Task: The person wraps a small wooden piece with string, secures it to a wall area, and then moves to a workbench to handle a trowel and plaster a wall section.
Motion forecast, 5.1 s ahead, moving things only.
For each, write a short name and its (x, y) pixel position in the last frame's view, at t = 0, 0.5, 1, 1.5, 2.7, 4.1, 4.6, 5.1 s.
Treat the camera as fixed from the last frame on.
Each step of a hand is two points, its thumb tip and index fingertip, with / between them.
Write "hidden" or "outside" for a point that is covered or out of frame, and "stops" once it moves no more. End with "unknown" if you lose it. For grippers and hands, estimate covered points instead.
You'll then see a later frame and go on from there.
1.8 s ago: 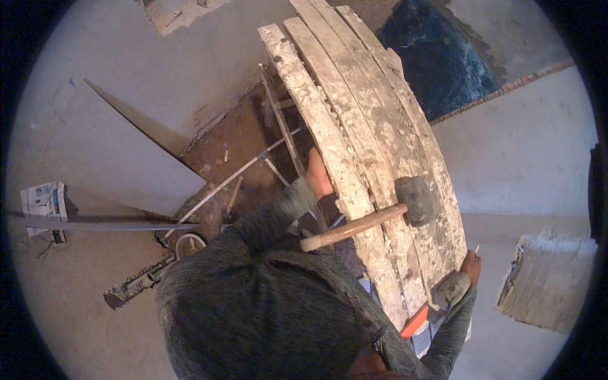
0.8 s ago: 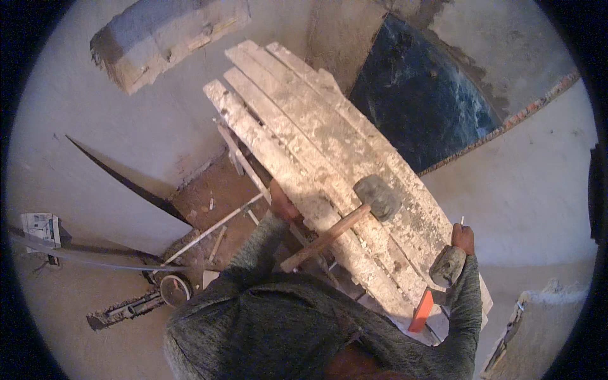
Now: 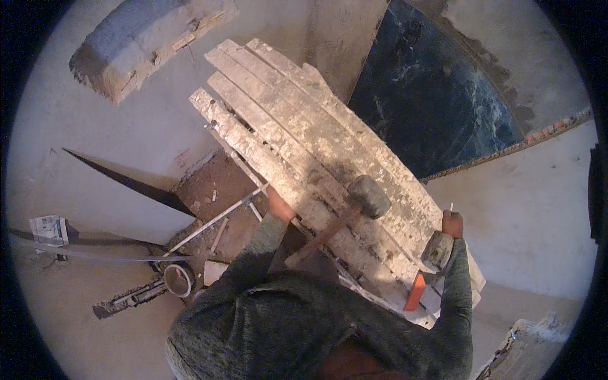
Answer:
wooden plank workbench: (328, 171) (325, 174) (349, 194) (352, 210) (367, 224) (345, 217) (349, 223) (339, 224)
left hand: (285, 177)/(297, 163) (254, 177)/(268, 171) (276, 171)/(283, 168) (267, 173)/(276, 173) (283, 159)/(295, 157) (284, 160)/(290, 153) (281, 156)/(287, 151) (273, 164)/(283, 162)
right hand: (445, 210)/(447, 220) (441, 209)/(445, 212) (441, 205)/(443, 211) (437, 207)/(438, 212) (408, 345)/(404, 334) (440, 320)/(429, 326) (433, 324)/(422, 322) (432, 320)/(422, 315)

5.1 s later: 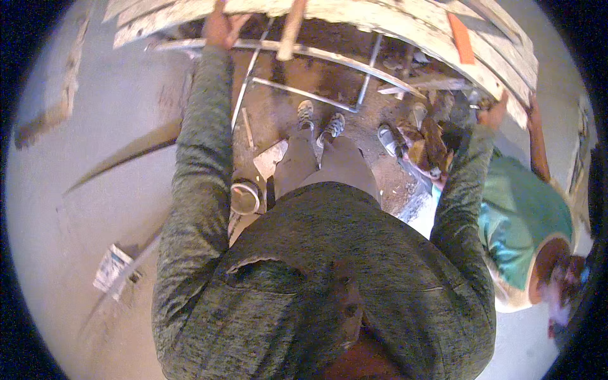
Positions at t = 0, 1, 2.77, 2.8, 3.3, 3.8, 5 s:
wooden plank workbench: (342, 8) (382, 27) outside outside outside outside outside
left hand: outside outside (415, 57)/(418, 45) (405, 37)/(406, 23) outside outside outside
right hand: (508, 101)/(495, 98) (506, 98)/(494, 95) (502, 111)/(489, 110) (501, 110)/(489, 110) (497, 102)/(486, 97) (491, 93)/(481, 87) (331, 126)/(333, 130)

